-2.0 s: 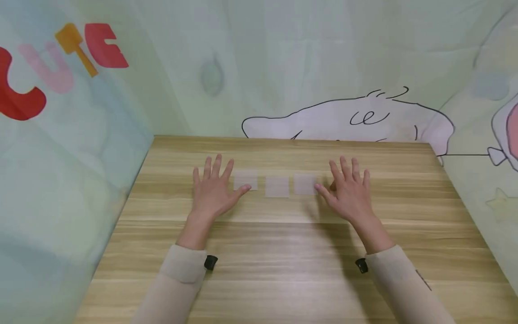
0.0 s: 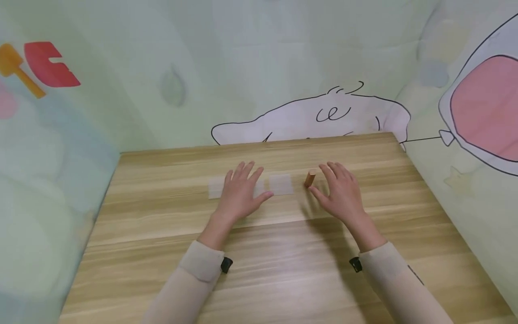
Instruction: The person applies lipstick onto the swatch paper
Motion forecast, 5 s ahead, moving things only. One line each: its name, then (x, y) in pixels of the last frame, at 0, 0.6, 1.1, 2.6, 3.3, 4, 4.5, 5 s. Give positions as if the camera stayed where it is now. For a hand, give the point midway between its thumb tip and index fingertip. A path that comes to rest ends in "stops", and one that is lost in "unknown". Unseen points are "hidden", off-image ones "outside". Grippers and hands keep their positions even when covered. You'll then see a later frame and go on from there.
right hand: (305, 177) (311, 178) (310, 178) (301, 179) (296, 185) (297, 184) (293, 181) (290, 179)

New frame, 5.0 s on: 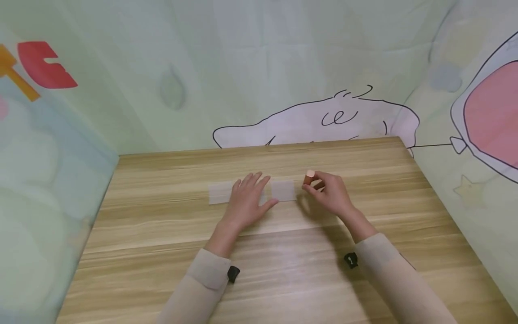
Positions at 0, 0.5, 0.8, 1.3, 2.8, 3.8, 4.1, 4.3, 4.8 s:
rose-gold lipstick tube: (307, 183) (302, 183) (298, 183) (292, 183) (268, 187) (260, 192) (256, 193) (255, 195) (250, 196)
rose-gold lipstick cap: (309, 176) (304, 175) (300, 175) (294, 175) (264, 180) (248, 188) (242, 190) (239, 193) (233, 195)
right hand: (294, 185) (289, 186) (285, 186) (278, 187) (254, 188) (243, 194) (239, 195) (237, 197) (232, 200)

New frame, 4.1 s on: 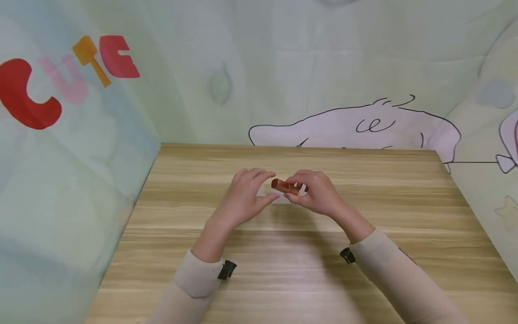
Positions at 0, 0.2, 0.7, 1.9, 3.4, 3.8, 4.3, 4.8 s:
rose-gold lipstick tube: (292, 189) (290, 191) (286, 191) (278, 193) (288, 184) stops
rose-gold lipstick cap: (279, 184) (276, 187) (271, 189) (264, 193) (235, 187) (227, 186) (218, 187) (208, 190)
left hand: (267, 185) (265, 187) (264, 190) (258, 197) (234, 192) (227, 189) (218, 191) (207, 193)
right hand: (275, 190) (273, 192) (268, 193) (266, 197) (278, 187) stops

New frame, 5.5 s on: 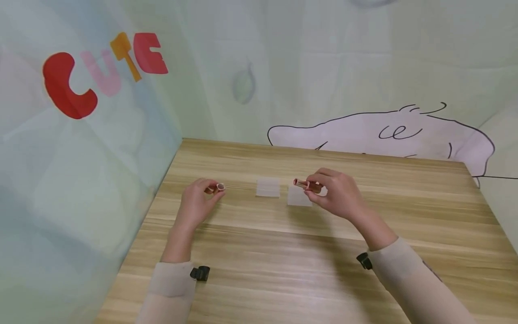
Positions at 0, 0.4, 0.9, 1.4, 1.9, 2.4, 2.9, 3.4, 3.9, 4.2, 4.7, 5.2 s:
rose-gold lipstick cap: (216, 188) (213, 190) (210, 192) (207, 193) (207, 195) (212, 196) stops
left hand: (215, 190) (210, 191) (207, 193) (205, 194) (205, 197) (206, 191) (217, 183) (235, 181) (253, 180) (268, 183) (282, 183) (288, 184)

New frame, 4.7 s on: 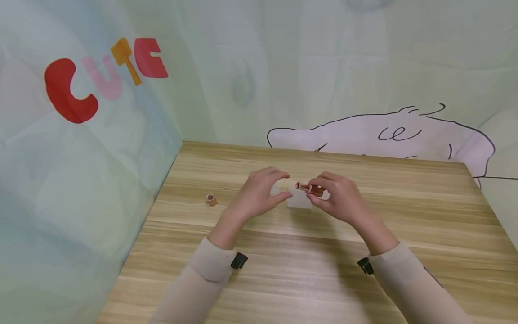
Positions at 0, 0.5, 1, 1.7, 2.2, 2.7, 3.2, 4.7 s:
left hand: (281, 185) (287, 186) (289, 188) (289, 193) (287, 195) (288, 195) (289, 193) (263, 182)
right hand: (297, 192) (296, 192) (295, 193) (291, 193) (291, 196) (293, 195) (294, 192) (299, 176)

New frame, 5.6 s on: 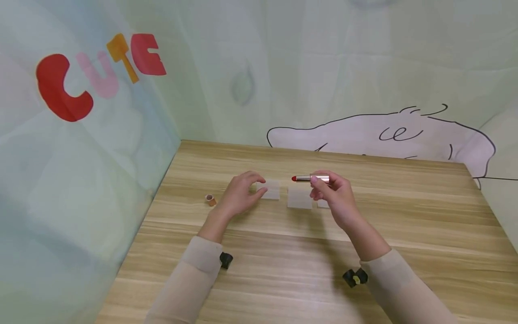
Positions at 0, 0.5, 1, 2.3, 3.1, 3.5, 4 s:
rose-gold lipstick tube: (312, 179) (313, 179) (311, 179) (290, 181) (283, 178) (281, 179) (279, 180)
right hand: (300, 177) (302, 178) (301, 178) (278, 180) (271, 179) (268, 180) (265, 181)

